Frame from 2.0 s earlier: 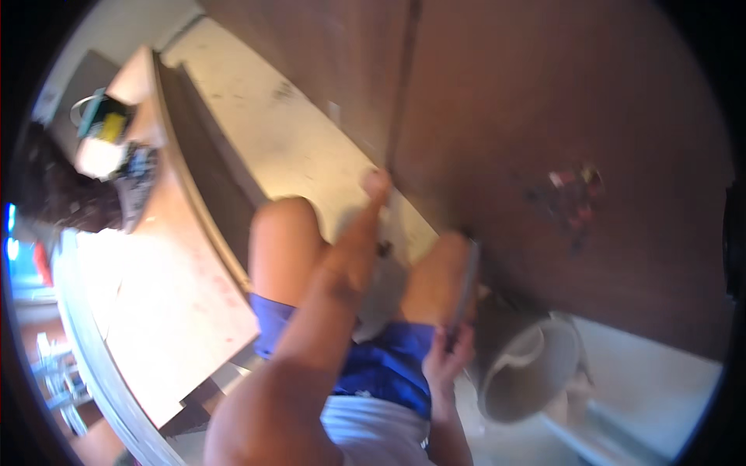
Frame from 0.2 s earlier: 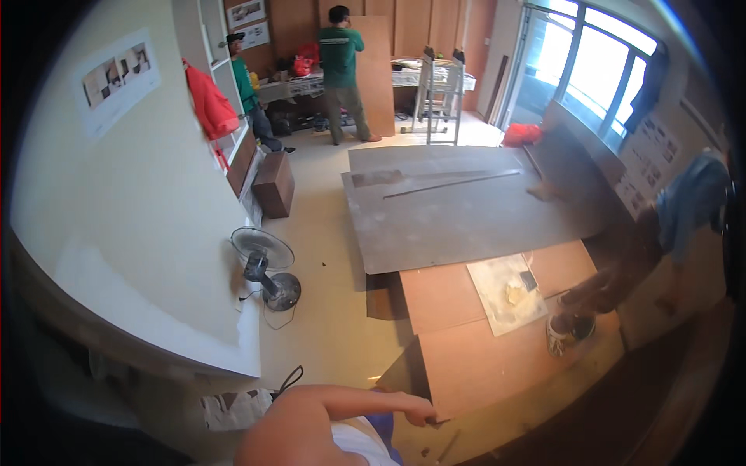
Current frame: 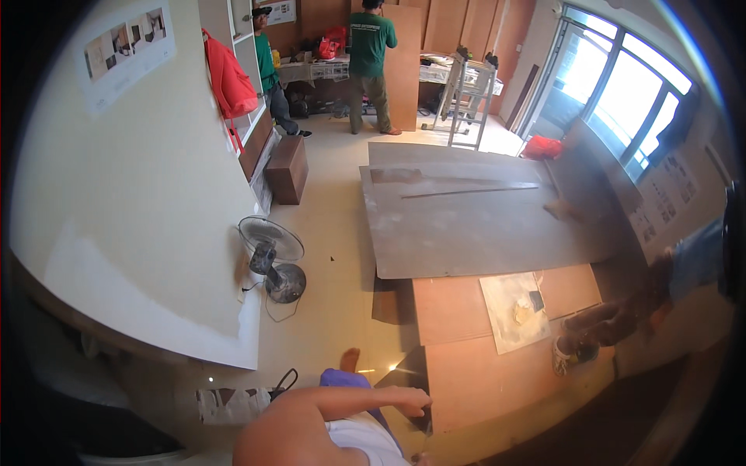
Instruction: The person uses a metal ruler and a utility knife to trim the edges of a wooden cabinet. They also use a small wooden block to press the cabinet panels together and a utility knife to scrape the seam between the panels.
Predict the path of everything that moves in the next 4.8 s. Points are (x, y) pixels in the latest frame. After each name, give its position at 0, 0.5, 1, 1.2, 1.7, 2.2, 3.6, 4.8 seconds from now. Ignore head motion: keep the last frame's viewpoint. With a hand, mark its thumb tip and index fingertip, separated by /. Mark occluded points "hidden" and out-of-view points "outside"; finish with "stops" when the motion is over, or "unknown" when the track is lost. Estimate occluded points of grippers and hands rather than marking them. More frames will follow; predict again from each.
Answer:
wooden block hand plane: hidden hidden hidden hidden hidden hidden (316, 65) (341, 76)
metal ruler: hidden hidden hidden (397, 217) (391, 156) hidden (343, 66) hidden
left hand: (419, 414)/(424, 408) (363, 269)/(364, 264) (313, 225)/(312, 226) (296, 225)/(292, 229) (305, 196)/(305, 198) (321, 102)/(319, 103) (317, 68)/(312, 67) (335, 73)/(335, 76)
right hand: (422, 444)/(428, 446) (416, 358)/(419, 363) (407, 274)/(408, 281) (395, 223)/(401, 232) (389, 159)/(389, 164) (371, 147)/(374, 152) (338, 69)/(344, 67) (336, 75)/(340, 79)

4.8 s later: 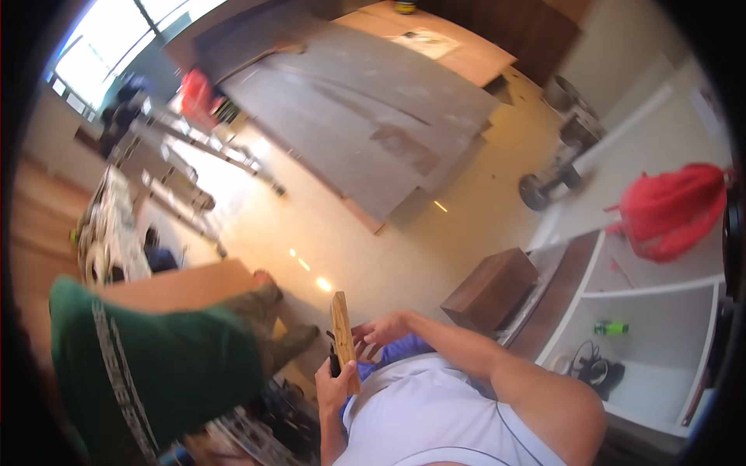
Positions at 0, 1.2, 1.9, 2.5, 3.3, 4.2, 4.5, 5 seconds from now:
wooden block hand plane: (344, 340) (558, 132) (565, 52) (579, 51) (573, 44) (577, 62) (585, 63) (539, 40)
black utility knife: (335, 361) (551, 106) (560, 40) (554, 50) hidden hidden hidden (502, 51)
left hand: (352, 362)/(349, 362) (558, 121)/(547, 119) (562, 47)/(560, 51) (559, 59)/(554, 59) (559, 60)/(558, 64) (549, 44)/(547, 46) (550, 37)/(548, 40) (505, 53)/(500, 51)
right hand: (366, 341)/(344, 346) (553, 139)/(559, 143) (566, 54)/(571, 54) (584, 51)/(576, 52) (571, 44)/(573, 43) (579, 60)/(575, 64) (586, 62)/(584, 65) (541, 41)/(537, 39)

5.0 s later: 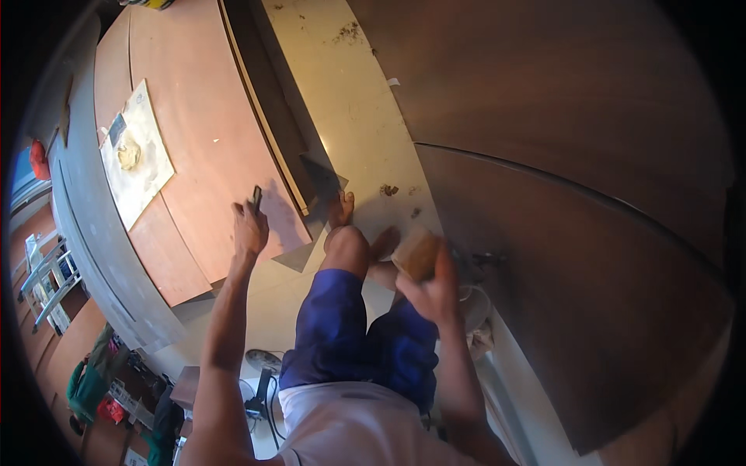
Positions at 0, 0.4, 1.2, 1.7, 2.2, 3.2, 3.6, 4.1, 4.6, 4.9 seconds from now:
wooden block hand plane: (417, 255) (391, 181) (371, 159) (393, 150) (405, 134) (402, 128) (420, 134) (413, 132) (430, 138) (423, 133)
black utility knife: (256, 200) (246, 191) (251, 194) (275, 207) stops
left hand: (257, 216)/(248, 202) (251, 197)/(234, 189) (255, 197)/(226, 197) (398, 168)/(390, 138) (421, 153)/(412, 128) (413, 144)/(402, 124) (425, 151)/(414, 129) (423, 148)/(412, 127) (432, 152)/(424, 131) (430, 152)/(420, 129)
right hand: (400, 280)/(419, 239) (378, 188)/(393, 166) (393, 162)/(385, 148) (414, 153)/(396, 137) (415, 136)/(410, 124) (408, 123)/(397, 109) (424, 129)/(410, 110) (406, 120)/(400, 108) (417, 123)/(414, 112) (424, 134)/(418, 121)

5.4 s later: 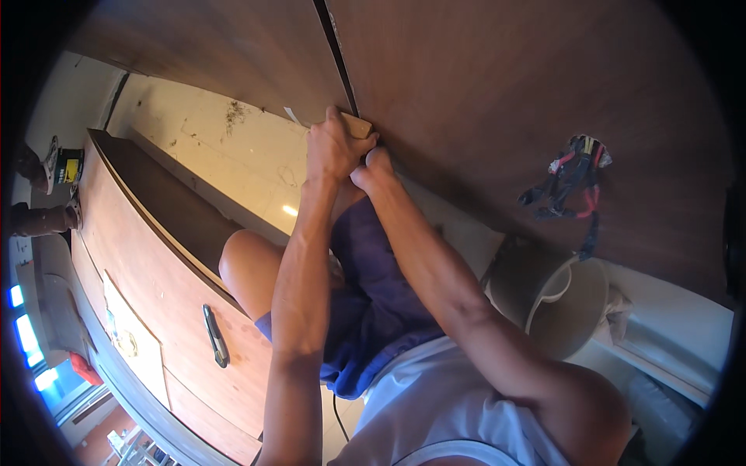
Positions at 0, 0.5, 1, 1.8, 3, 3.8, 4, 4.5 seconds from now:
wooden block hand plane: (354, 128) (348, 127) (339, 109) (329, 94) (321, 42) (325, 81) (317, 64) (311, 47)
left hand: (376, 136)/(341, 121) (372, 133)/(336, 119) (367, 117)/(330, 103) (365, 95)/(319, 79) (356, 37)/(280, 17) (353, 97)/(321, 82) (347, 86)/(313, 69) (340, 75)/(295, 47)
right hand: (372, 136)/(355, 129) (369, 133)/(359, 127) (365, 129)/(352, 120) (360, 121)/(342, 117) (363, 89)/(328, 71) (373, 120)/(348, 114) (372, 117)/(344, 108) (366, 111)/(339, 96)

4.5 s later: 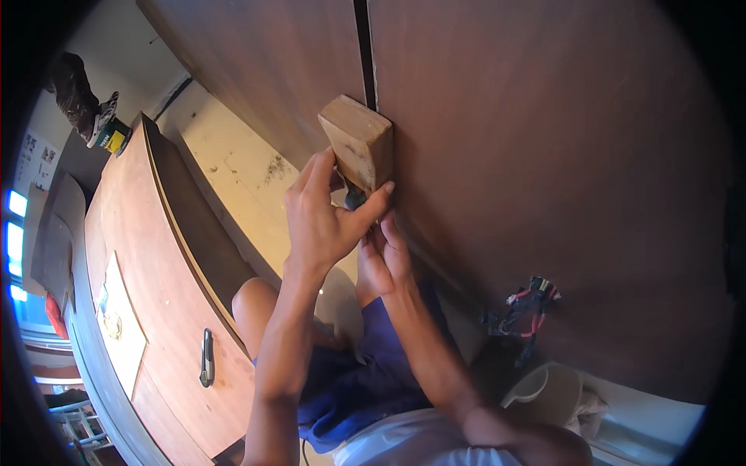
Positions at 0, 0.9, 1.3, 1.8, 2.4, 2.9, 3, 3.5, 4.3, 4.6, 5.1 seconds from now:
wooden block hand plane: (361, 149) (357, 139) (352, 137) (339, 201) (377, 183) (365, 155) (365, 152) (359, 123) (354, 252) (376, 248) (405, 296)
left hand: (379, 187)/(350, 152) (378, 179)/(346, 139) (378, 175)/(344, 139) (368, 220)/(337, 186) (388, 208)/(350, 181) (392, 186)/(350, 154) (393, 183)/(349, 148) (396, 148)/(335, 99) (281, 215)/(308, 174) (356, 154)/(356, 157) (381, 158)/(373, 160)
right hand: (392, 214)/(373, 194) (389, 209)/(371, 185) (392, 206)/(371, 186) (395, 217)/(373, 204) (401, 218)/(379, 199) (403, 214)/(376, 196) (403, 213)/(376, 194) (404, 197)/(369, 170) (407, 258)/(373, 242) (423, 273)/(388, 255) (434, 288)/(397, 269)

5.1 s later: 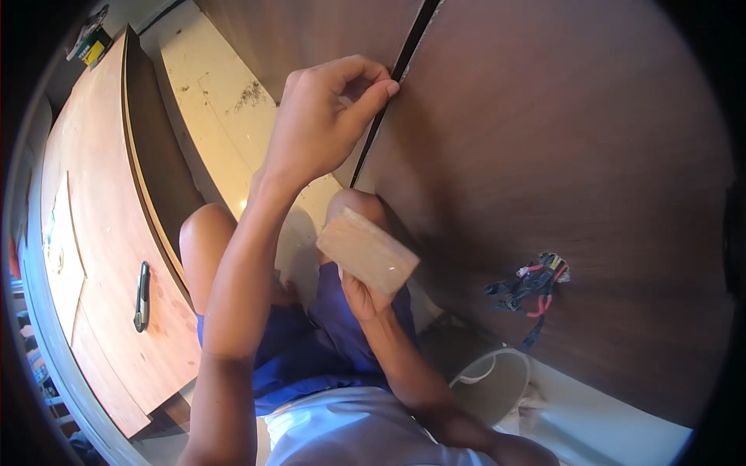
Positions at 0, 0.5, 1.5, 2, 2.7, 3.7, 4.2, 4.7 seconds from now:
wooden block hand plane: (367, 252) (350, 280) (333, 124) (364, 109) (390, 100) (404, 92) (397, 89) (391, 87)
left hand: (390, 88)/(376, 90) (376, 128)/(358, 141) (357, 163)/(332, 111) (400, 128)/(354, 85) (410, 123)/(365, 83) (434, 117)/(384, 65) (429, 115)/(375, 61) (426, 115)/(372, 58)
right hand: (401, 248)/(364, 220) (387, 247)/(351, 227) (377, 172)/(351, 154) (365, 170)/(346, 154) unknown

